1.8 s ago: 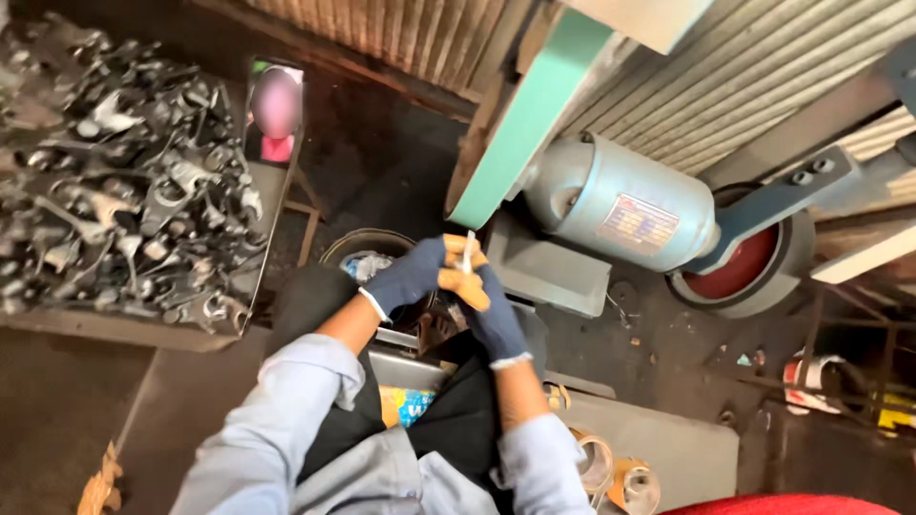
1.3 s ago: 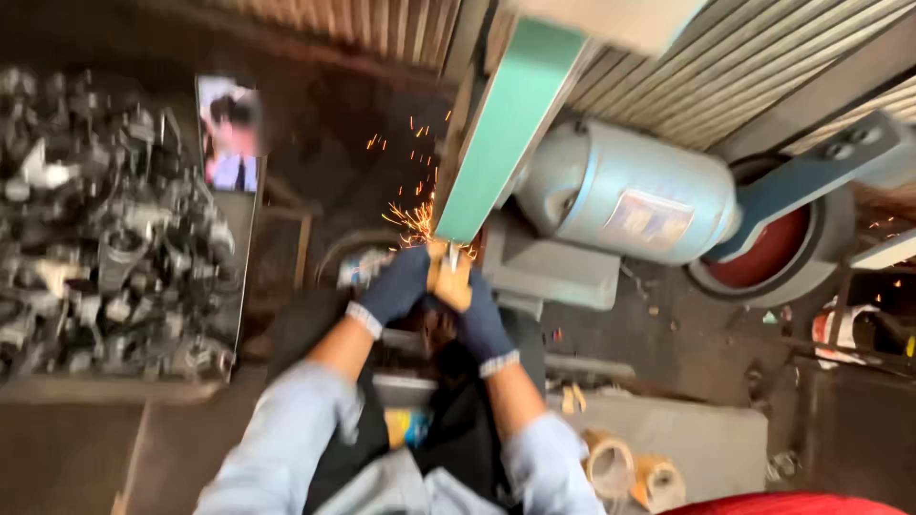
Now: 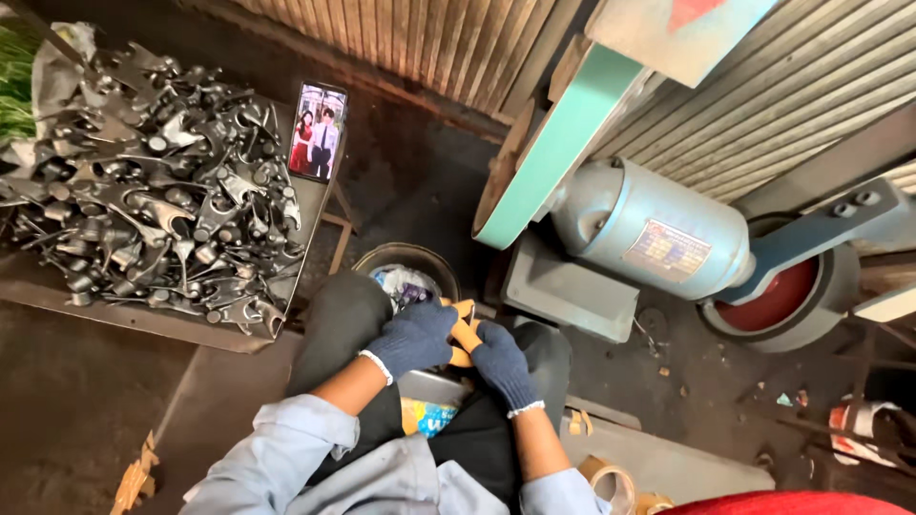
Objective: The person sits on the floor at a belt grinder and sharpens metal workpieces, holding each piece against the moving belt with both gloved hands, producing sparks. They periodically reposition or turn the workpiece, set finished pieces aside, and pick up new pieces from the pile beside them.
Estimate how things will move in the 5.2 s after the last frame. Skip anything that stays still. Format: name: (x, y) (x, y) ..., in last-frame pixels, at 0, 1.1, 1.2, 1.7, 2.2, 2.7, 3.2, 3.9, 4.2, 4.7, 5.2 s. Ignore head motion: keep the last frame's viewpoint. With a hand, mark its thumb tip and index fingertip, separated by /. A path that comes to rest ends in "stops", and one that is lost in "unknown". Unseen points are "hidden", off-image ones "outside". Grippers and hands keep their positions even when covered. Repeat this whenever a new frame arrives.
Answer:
metal shift fork: (467, 320) (483, 269) (485, 277) (471, 256) (507, 272) hidden hidden hidden hidden hidden hidden
metal shift fork: hidden hidden hidden hidden hidden hidden hidden (451, 320) (477, 264) (484, 257) (507, 266)
left hand: (458, 358)/(449, 327) (479, 277)/(488, 273) (484, 299)/(495, 282) (457, 270)/(457, 262) (505, 295)/(504, 293) (309, 238)/(302, 235) (254, 212)/(260, 205) (460, 330)/(457, 322) (476, 281)/(468, 290) (476, 262)/(484, 274) (495, 270)/(495, 262)
right hand: (463, 333)/(464, 342) (470, 296)/(471, 281) (473, 297)/(474, 278) (471, 266)/(464, 270) (512, 276)/(509, 273) (489, 285)/(493, 273) (413, 368)/(438, 359) (475, 314)/(457, 305) (474, 275)/(458, 275) (495, 270)/(483, 266) (514, 272)/(501, 270)

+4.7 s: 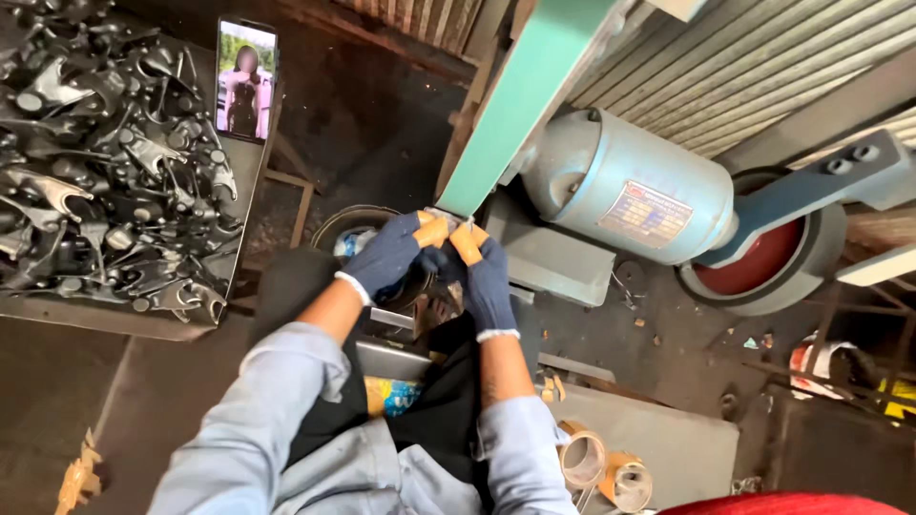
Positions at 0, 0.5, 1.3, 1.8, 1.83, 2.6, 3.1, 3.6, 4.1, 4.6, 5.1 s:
metal shift fork: (449, 220) (476, 228) (499, 229) (457, 226) (456, 219) (447, 235) (451, 224) (465, 224) (483, 231) (464, 252) (442, 285)
left hand: (439, 227)/(449, 239) (463, 233)/(463, 224) (493, 247)/(500, 237) (450, 248)/(458, 238) (445, 244)/(452, 232) (448, 246)/(450, 231) (443, 233)/(450, 218) (437, 237)/(443, 223) (468, 237)/(469, 231) (465, 268)/(467, 253) (440, 314)/(440, 270)
right hand: (461, 234)/(449, 230) (483, 234)/(471, 232) (510, 243)/(510, 232) (460, 237)/(448, 231) (454, 234)/(444, 228) (461, 240)/(446, 227) (454, 229)/(454, 223) (464, 234)/(460, 229) (484, 237)/(478, 233) (469, 273)/(470, 253) (438, 299)/(445, 273)

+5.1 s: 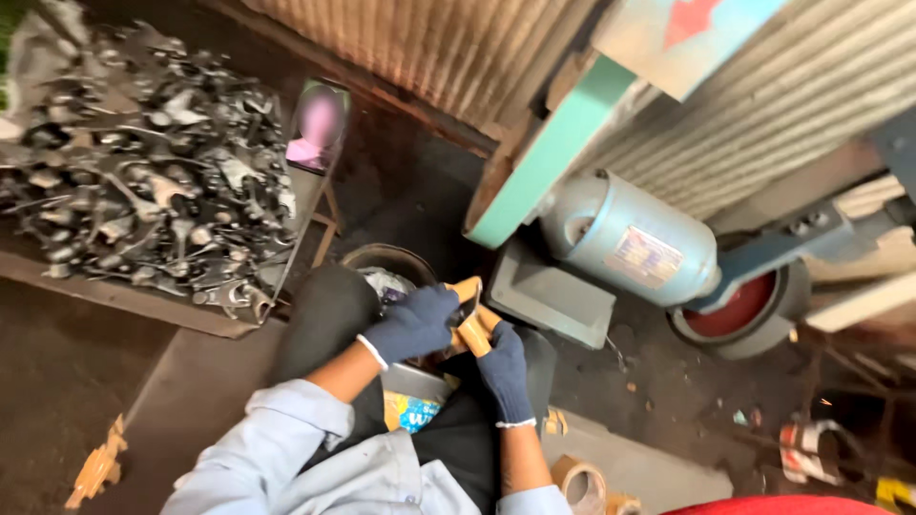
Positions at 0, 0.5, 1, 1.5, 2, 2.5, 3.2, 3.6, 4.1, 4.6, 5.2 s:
metal shift fork: (464, 310) (473, 266) (475, 298) (466, 323) (475, 263) (473, 295) (485, 271) (500, 257) hidden hidden hidden
left hand: (459, 338)/(461, 299) (476, 282)/(479, 279) (460, 324)/(478, 276) (472, 349)/(477, 289) (474, 280)/(480, 280) (469, 322)/(486, 286) (481, 267)/(474, 267) (500, 273)/(500, 279) (239, 193)/(240, 188) (238, 174)/(237, 171) (256, 208)/(245, 175)
right hand: (462, 320)/(466, 301) (460, 280)/(467, 263) (453, 315)/(476, 278) (470, 331)/(451, 321) (466, 270)/(455, 269) (467, 302)/(483, 275) (488, 278)/(478, 277) (516, 252)/(503, 253) (405, 321)/(418, 294) (388, 361)/(399, 330) (376, 299)/(387, 264)

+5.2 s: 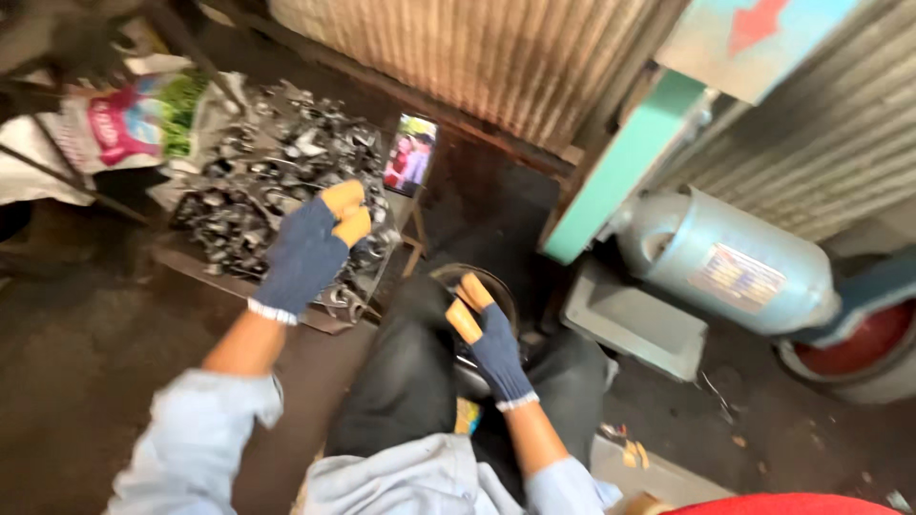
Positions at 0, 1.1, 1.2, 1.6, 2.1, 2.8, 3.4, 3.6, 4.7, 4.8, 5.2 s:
metal shift fork: hidden (537, 285) (545, 289) (550, 280) (573, 291) (579, 287) (547, 278) (551, 285) (550, 279) (553, 280) (563, 286)
left hand: (360, 224)/(353, 197) (531, 306)/(527, 304) (532, 296)/(542, 301) (542, 283)/(544, 275) (554, 301)/(559, 291) (572, 306)/(571, 298) (540, 290)/(542, 281) (538, 301)/(539, 294) (536, 286)/(539, 277) (542, 283)/(542, 277) (541, 294)/(548, 284)
right hand: (455, 309)/(467, 278) (554, 281)/(534, 278) (561, 294)/(545, 290) (561, 287)/(549, 288) (584, 301)/(571, 300) (593, 297)/(599, 285) (545, 282)/(538, 286) (555, 287)/(549, 287) (550, 290)/(543, 289) (552, 291)/(546, 290) (566, 296)/(560, 293)

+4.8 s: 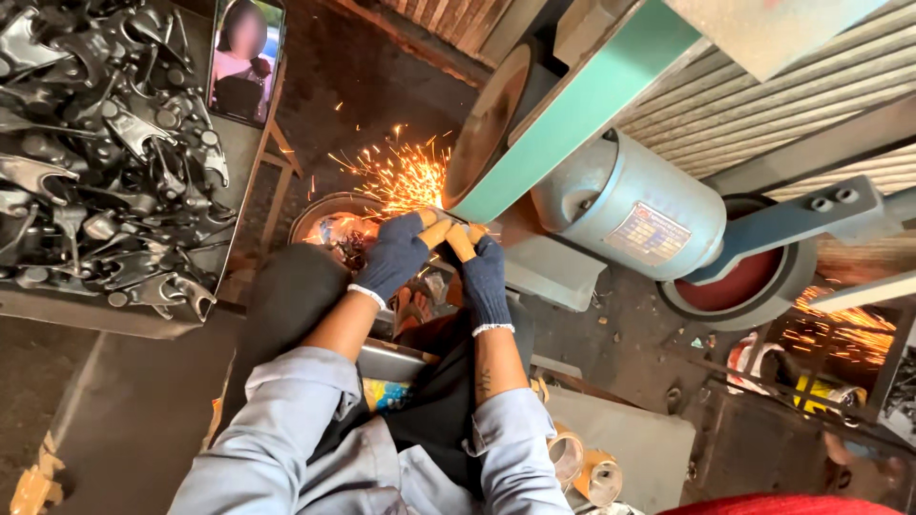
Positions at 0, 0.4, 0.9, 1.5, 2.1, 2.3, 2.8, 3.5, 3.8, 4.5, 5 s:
metal shift fork: (455, 219) (466, 224) (479, 230) (439, 269) (453, 231) (453, 235) (448, 295) (452, 226) (457, 227) (438, 212) (475, 218)
left hand: (444, 226)/(443, 217) (442, 236)/(449, 223) (472, 235)/(469, 231) (431, 297)/(437, 259) (451, 250)/(457, 240) (456, 258)/(466, 242) (458, 319)/(443, 248) (452, 244)/(456, 244) (456, 247)/(459, 240) (423, 225)/(423, 216) (481, 258)/(478, 254)
right hand: (454, 232)/(447, 228) (470, 236)/(462, 231) (486, 242)/(476, 236) (441, 277)/(447, 263) (448, 241)/(435, 241) (441, 248)/(440, 233) (452, 290)/(433, 267) (436, 250)/(439, 243) (443, 247)/(440, 249) (440, 224)/(438, 231) (499, 219)/(488, 217)

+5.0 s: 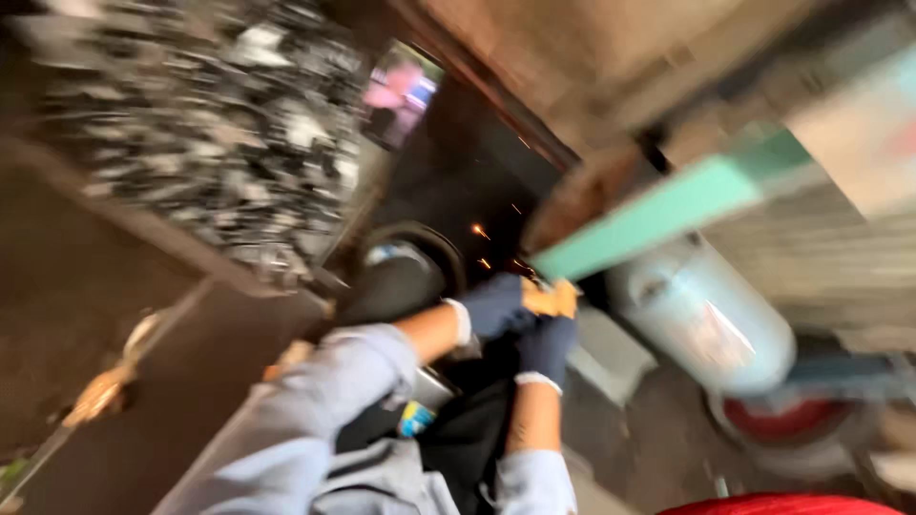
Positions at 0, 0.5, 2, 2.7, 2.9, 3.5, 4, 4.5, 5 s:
metal shift fork: hidden hidden (532, 286) (537, 293) (554, 302) (463, 341) (500, 322) (512, 279) (519, 287)
left hand: (539, 319)/(536, 315) (323, 61)/(308, 58) (525, 292)/(519, 288) (512, 301)/(514, 292) (547, 321)/(550, 312) (435, 184)/(434, 173) (488, 340)/(488, 323) (499, 294)/(501, 283) (515, 301)/(523, 280)
right hand: (562, 289)/(550, 285) (474, 315)/(485, 296) (546, 296)/(529, 294) (543, 305)/(532, 298) (538, 320)/(557, 310) (492, 330)/(500, 307) (510, 328)/(504, 316) (512, 285)/(506, 286) (532, 300)/(517, 284)

